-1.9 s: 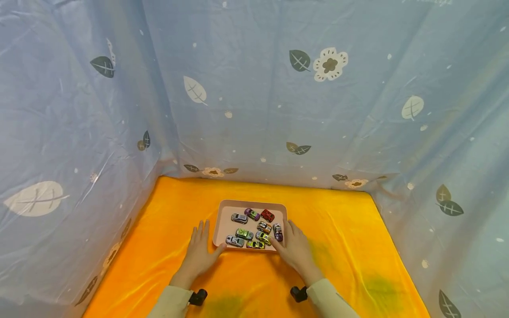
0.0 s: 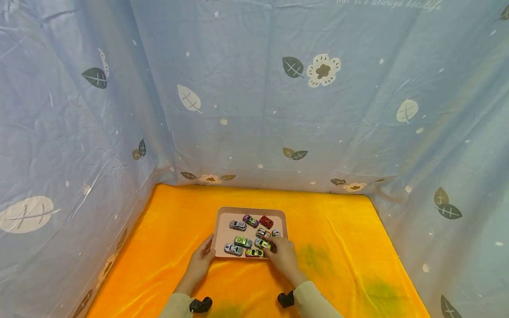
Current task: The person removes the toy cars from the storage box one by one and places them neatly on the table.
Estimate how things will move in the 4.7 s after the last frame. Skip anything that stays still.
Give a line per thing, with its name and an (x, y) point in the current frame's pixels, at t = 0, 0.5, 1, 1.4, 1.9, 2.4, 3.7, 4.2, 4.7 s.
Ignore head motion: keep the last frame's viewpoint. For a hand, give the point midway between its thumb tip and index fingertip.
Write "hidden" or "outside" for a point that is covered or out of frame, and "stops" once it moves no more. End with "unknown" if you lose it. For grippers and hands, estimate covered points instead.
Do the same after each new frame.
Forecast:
yellow-green and silver toy car: (262, 244) (263, 244) (263, 244) (265, 244) (278, 233) (301, 229) stops
right hand: (265, 245) (266, 245) (265, 246) (266, 246) (280, 236) (303, 233) (305, 235) (304, 235) (307, 231)

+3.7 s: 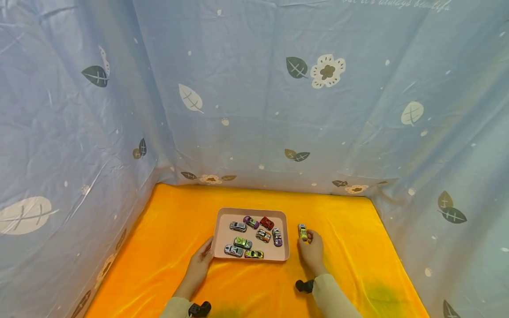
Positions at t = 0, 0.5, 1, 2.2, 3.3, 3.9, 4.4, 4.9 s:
purple and white toy car: (277, 238) (277, 238) (277, 238) (277, 237) (276, 236) (282, 230) (289, 230) (304, 231)
right hand: (306, 237) (305, 237) (308, 233) (276, 239) (279, 240) (284, 234) (292, 233) (308, 236)

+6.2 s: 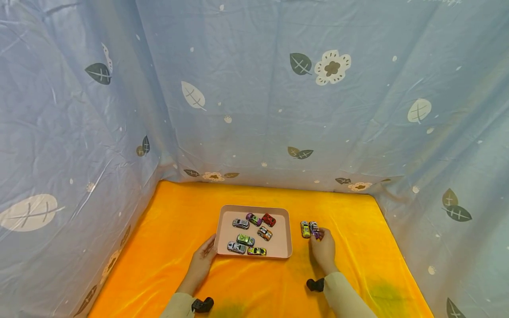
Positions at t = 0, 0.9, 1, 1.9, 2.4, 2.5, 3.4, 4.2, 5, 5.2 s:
yellow and black toy car: (257, 251) (257, 251) (257, 251) (257, 251) (257, 251) (257, 251) (256, 251) (259, 248) (277, 233) (284, 230)
right hand: (318, 234) (313, 229) (310, 228) (276, 231) (262, 241) (261, 242) (259, 253) (260, 252) (277, 237) (284, 234)

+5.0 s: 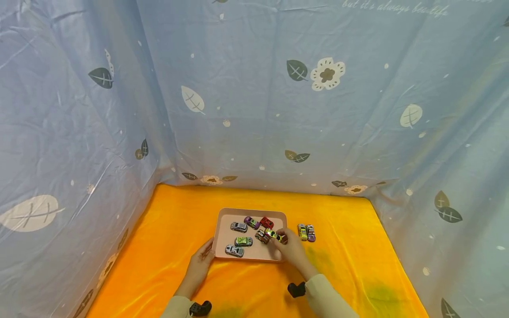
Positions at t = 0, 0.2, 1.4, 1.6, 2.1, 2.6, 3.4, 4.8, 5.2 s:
yellow and black toy car: (274, 235) (282, 232) (321, 231) (322, 231) (320, 232) stops
right hand: (275, 239) (282, 236) (323, 234) (325, 235) (323, 236) (323, 236) (329, 237) (253, 237) (246, 240)

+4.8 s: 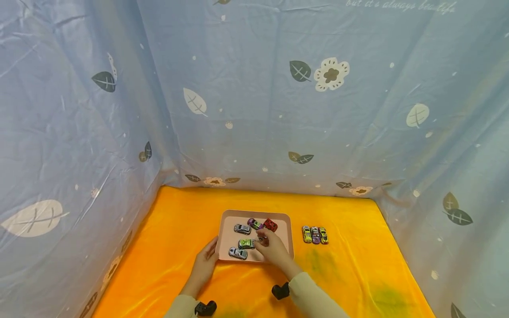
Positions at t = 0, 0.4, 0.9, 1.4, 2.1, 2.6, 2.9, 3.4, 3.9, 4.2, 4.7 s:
green and silver toy car: (247, 244) (246, 244) (246, 244) (246, 245) (249, 243) (257, 236) (277, 228) (317, 226) (334, 233) stops
right hand: (256, 239) (249, 242) (249, 245) (249, 248) (250, 247) (260, 241) (278, 231) (318, 228) (337, 236) stops

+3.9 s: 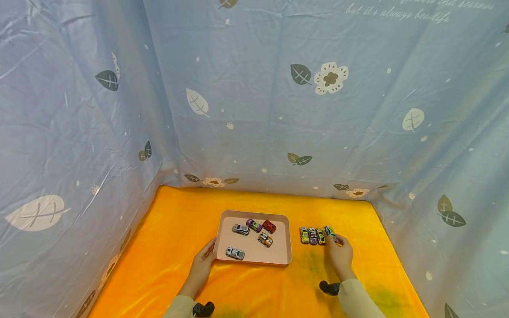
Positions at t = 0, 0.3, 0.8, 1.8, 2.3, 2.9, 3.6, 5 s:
right hand: (335, 237) (336, 238) (336, 239) (334, 241) (333, 240) (333, 240) (331, 241) (259, 242)

